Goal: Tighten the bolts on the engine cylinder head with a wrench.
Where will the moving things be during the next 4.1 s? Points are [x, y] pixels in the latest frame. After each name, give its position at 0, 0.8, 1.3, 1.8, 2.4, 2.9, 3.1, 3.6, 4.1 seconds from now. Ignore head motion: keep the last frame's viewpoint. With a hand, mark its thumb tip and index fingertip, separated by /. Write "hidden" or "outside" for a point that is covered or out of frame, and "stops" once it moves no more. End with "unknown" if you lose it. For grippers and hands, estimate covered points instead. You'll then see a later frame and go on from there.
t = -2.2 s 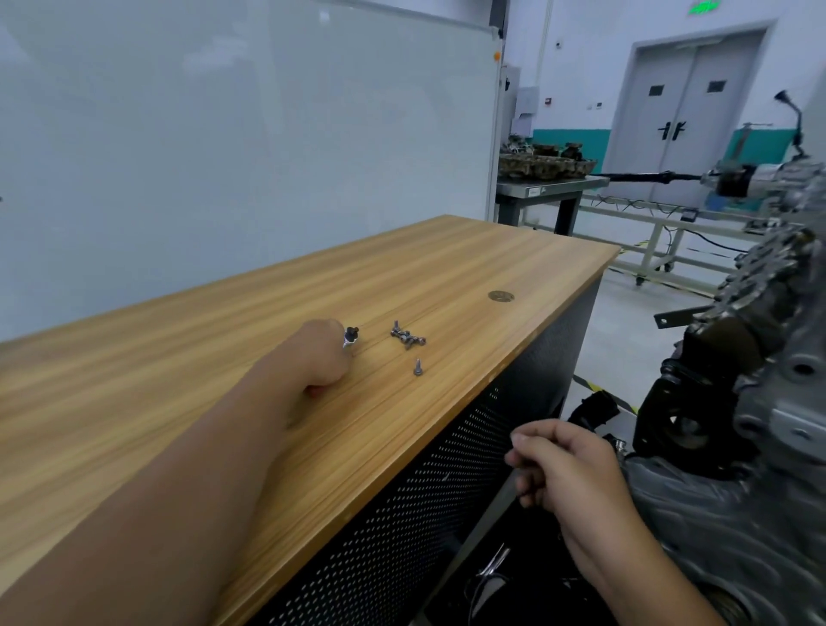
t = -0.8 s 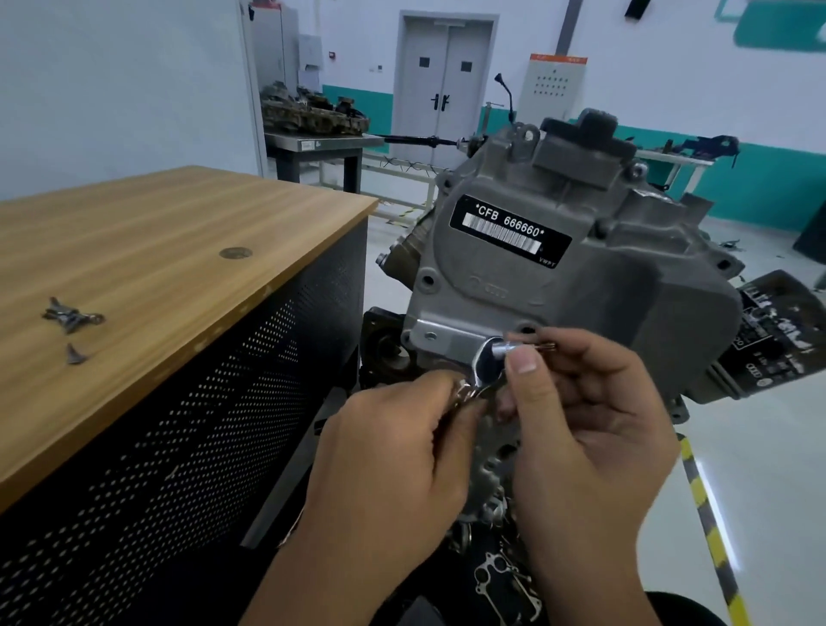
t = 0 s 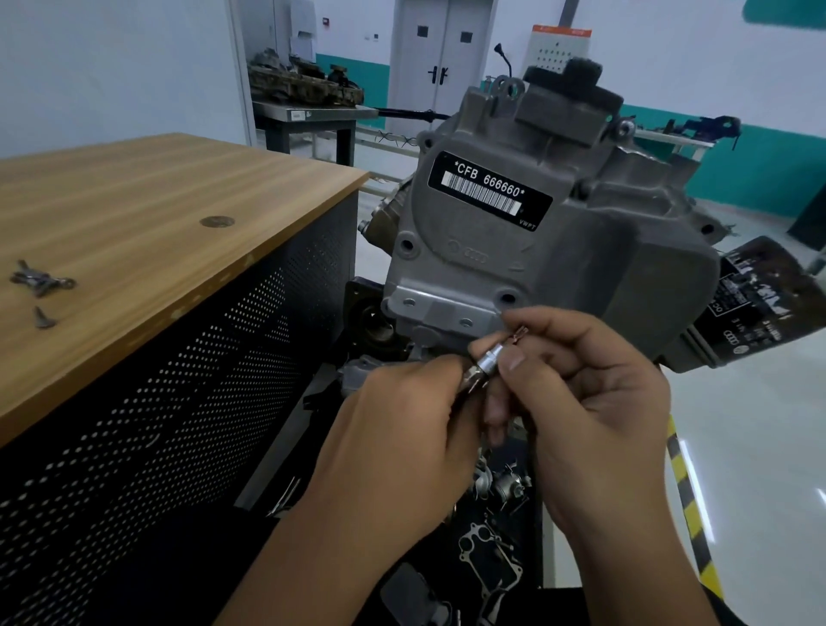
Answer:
red-handled ratchet wrench: [469, 332] [448, 339] [497, 344] [441, 394] [429, 397] [436, 400] [432, 400] [443, 370] [435, 424]
black-handled socket driver: [470, 382] [426, 395] [474, 386] [601, 325] [605, 313] [600, 314] [598, 314] [611, 317] [610, 320]
silver bit socket: [499, 351] [458, 359] [591, 320] [817, 304] [789, 344] [776, 339] [778, 334] [781, 338] [815, 324]
left hand: [479, 394]/[480, 421] [453, 381]/[437, 307] [488, 394]/[493, 335] [465, 347]/[468, 292] [424, 334]/[427, 279] [437, 336]/[447, 289] [432, 336]/[441, 290] [444, 340]/[445, 281] [427, 338]/[477, 343]
right hand: [506, 356]/[505, 323] [441, 377]/[453, 345] [548, 337]/[549, 342] [747, 296]/[723, 306] [738, 314]/[726, 328] [729, 314]/[721, 323] [725, 313]/[713, 320] [741, 313]/[725, 326] [750, 299]/[734, 319]

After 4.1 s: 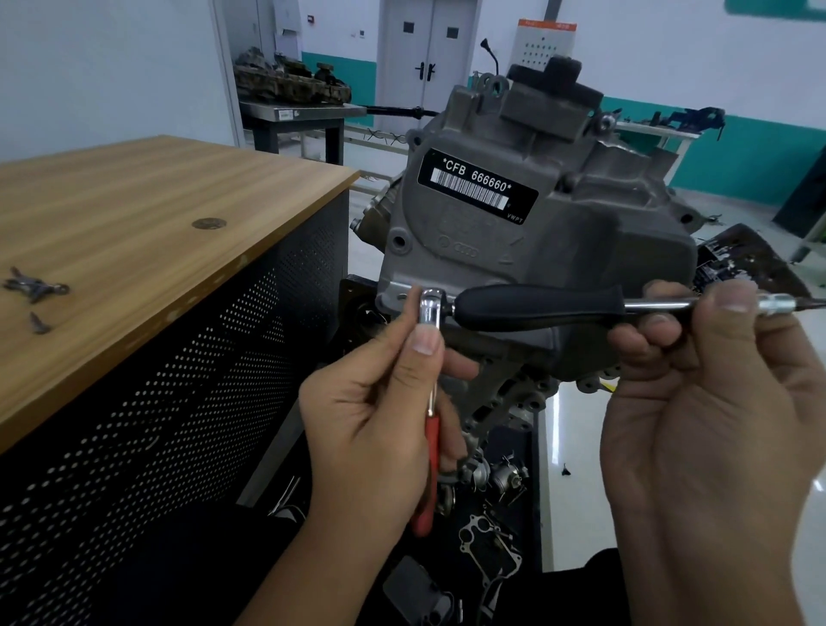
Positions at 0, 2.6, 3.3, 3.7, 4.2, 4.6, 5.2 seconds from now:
red-handled ratchet wrench: [431, 410] hidden hidden hidden hidden outside [800, 260]
black-handled socket driver: [594, 306] hidden hidden hidden hidden [713, 110] [701, 93]
silver bit socket: [782, 303] hidden hidden hidden hidden outside hidden

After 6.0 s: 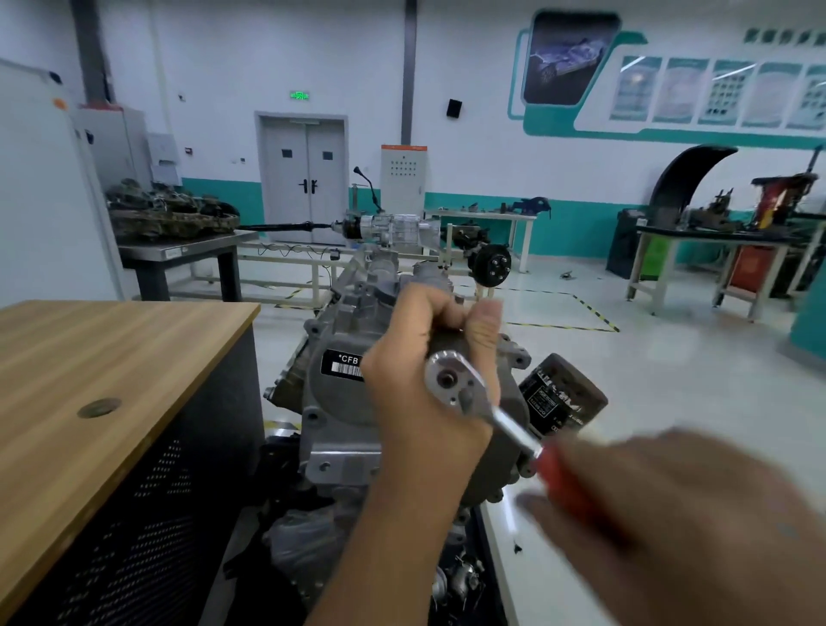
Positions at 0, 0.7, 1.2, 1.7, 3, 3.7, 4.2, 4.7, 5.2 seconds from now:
red-handled ratchet wrench: [529, 445] [620, 342] [611, 410] [575, 342] hidden [500, 462] [492, 475] [480, 488] [484, 499]
black-handled socket driver: [448, 341] [484, 358] [489, 364] [492, 332] hidden [432, 358] [438, 357] [440, 362] [437, 375]
left hand: [500, 297]/[469, 327] [534, 326]/[492, 351] [524, 315]/[496, 354] [522, 316]/[484, 304] unknown
right hand: [533, 474]/[540, 468] [744, 290]/[692, 332] [651, 342]/[630, 358] [611, 344]/[574, 320] unknown

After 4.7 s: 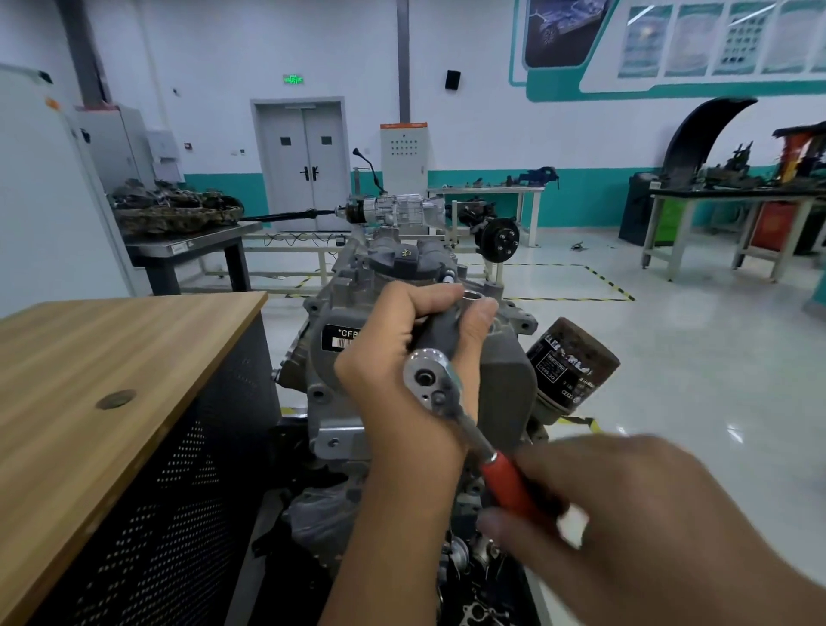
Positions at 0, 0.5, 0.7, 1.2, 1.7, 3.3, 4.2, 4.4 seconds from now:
red-handled ratchet wrench: [484, 452] [486, 460] [569, 324] [588, 336] [570, 340] [560, 364] [500, 421] [522, 285]
black-handled socket driver: [439, 328] [436, 341] [446, 332] [448, 331] [440, 327] [440, 298] [441, 311] [429, 308]
left hand: [481, 304]/[455, 307] [458, 302]/[450, 301] [472, 308]/[468, 307] [490, 303]/[480, 314] [459, 300]/[446, 308] [448, 322]/[448, 274] [479, 269]/[443, 285] [471, 296]/[447, 300]
right hand: [493, 517]/[526, 499] [443, 544]/[459, 536] [616, 314]/[584, 266] [716, 290]/[655, 294] [652, 281]/[678, 336] [528, 399]/[518, 361] [530, 430]/[538, 429] [588, 232]/[563, 236]

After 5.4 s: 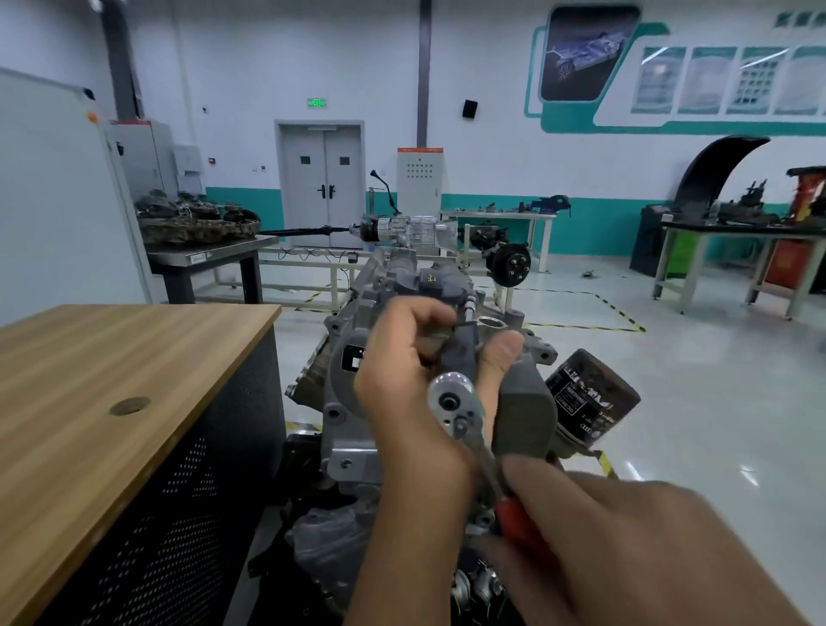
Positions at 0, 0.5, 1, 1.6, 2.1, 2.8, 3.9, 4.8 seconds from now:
red-handled ratchet wrench: hidden hidden [530, 452] [536, 443] [556, 439] [577, 439] [526, 488] [535, 492]
black-handled socket driver: hidden hidden [471, 353] [485, 353] [478, 358] [474, 356] [478, 362] [493, 361]

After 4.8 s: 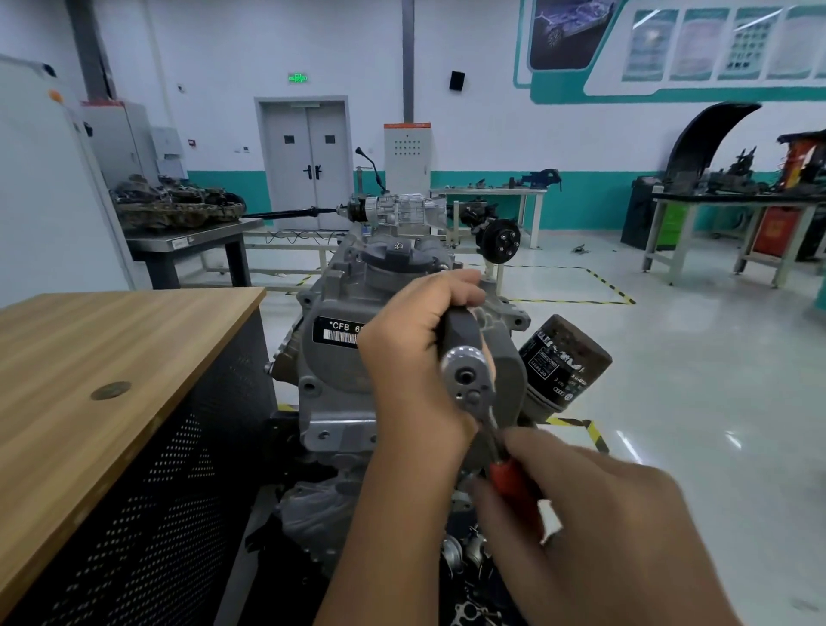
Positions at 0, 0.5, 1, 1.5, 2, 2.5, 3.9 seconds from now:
red-handled ratchet wrench: [496, 448] [503, 400] [512, 347] [502, 364] [491, 355] [496, 463] [503, 390]
black-handled socket driver: [461, 325] [470, 322] [483, 319] [486, 327] [474, 317] [493, 314] [468, 334]

